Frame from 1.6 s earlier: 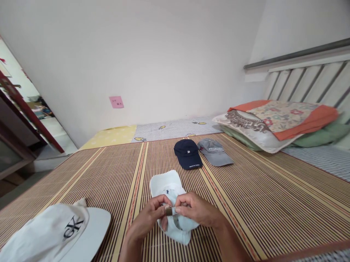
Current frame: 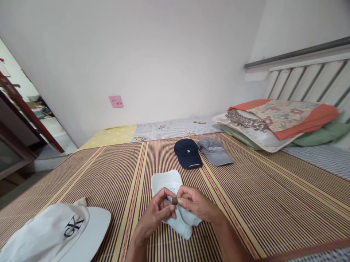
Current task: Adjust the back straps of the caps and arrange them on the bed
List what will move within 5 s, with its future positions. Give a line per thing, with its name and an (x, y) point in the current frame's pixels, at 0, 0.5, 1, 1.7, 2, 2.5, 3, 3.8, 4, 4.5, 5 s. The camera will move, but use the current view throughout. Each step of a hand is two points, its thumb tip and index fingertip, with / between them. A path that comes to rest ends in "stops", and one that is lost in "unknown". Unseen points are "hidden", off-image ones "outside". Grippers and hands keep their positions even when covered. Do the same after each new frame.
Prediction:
right hand: (178, 202)/(180, 203) (179, 203)/(182, 204) (178, 198)/(179, 201) (178, 198)/(181, 200) (178, 198)/(180, 200) (178, 204)/(181, 206) (180, 201)/(184, 205) (179, 204)/(180, 206) (178, 204)/(180, 205) (178, 205)/(180, 205) (186, 200)/(184, 203)

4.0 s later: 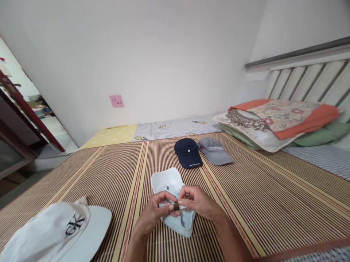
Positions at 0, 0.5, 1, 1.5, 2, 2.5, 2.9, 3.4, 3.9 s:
left hand: (176, 205)/(175, 201) (177, 204)/(176, 200) (171, 203)/(170, 200) (171, 206)/(167, 209) (171, 202)/(168, 208) (171, 201)/(168, 207) (171, 200)/(166, 207) (171, 202)/(166, 206) (169, 199)/(163, 199)
right hand: (178, 203)/(181, 204) (178, 204)/(181, 204) (186, 199)/(184, 202) (182, 204)/(179, 196) (177, 211)/(175, 206) (175, 209)/(176, 205) (176, 209)/(175, 205) (177, 209)/(176, 204) (179, 197)/(177, 201)

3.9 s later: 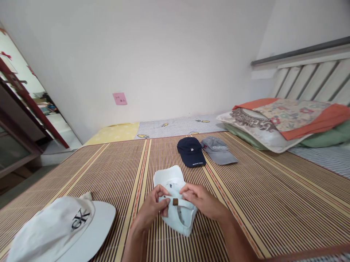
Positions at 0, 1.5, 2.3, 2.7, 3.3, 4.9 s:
left hand: (173, 197)/(167, 197) (172, 203)/(170, 209) (167, 199)/(162, 205) (166, 210)/(163, 210) (162, 199)/(157, 206) (150, 186)/(154, 191)
right hand: (183, 195)/(181, 199) (188, 202)/(183, 203) (186, 197)/(183, 199) (188, 211)/(185, 208) (188, 188)/(189, 194) (190, 184)/(183, 185)

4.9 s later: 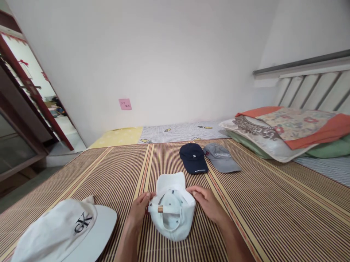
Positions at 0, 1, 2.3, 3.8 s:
white baseball cap with navy polo player logo: (172, 207) (178, 215) (184, 219) (182, 219)
left hand: (152, 192)/(156, 197) (167, 210)/(156, 209) (159, 211)/(158, 208) (164, 211)/(171, 209)
right hand: (193, 192)/(185, 192) (191, 198)/(190, 198) (198, 208)/(191, 203) (196, 199)/(193, 193)

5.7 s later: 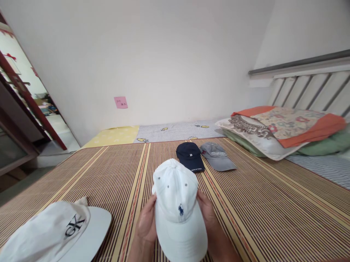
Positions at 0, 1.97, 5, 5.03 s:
white baseball cap with navy polo player logo: (178, 208) (173, 215) (161, 159) (161, 159)
left hand: (159, 193)/(167, 190) (155, 195)/(157, 192) (154, 169)/(155, 170) (154, 169)/(155, 170)
right hand: (193, 188)/(180, 188) (188, 186)/(186, 187) (191, 189)/(189, 189) (191, 188)/(189, 189)

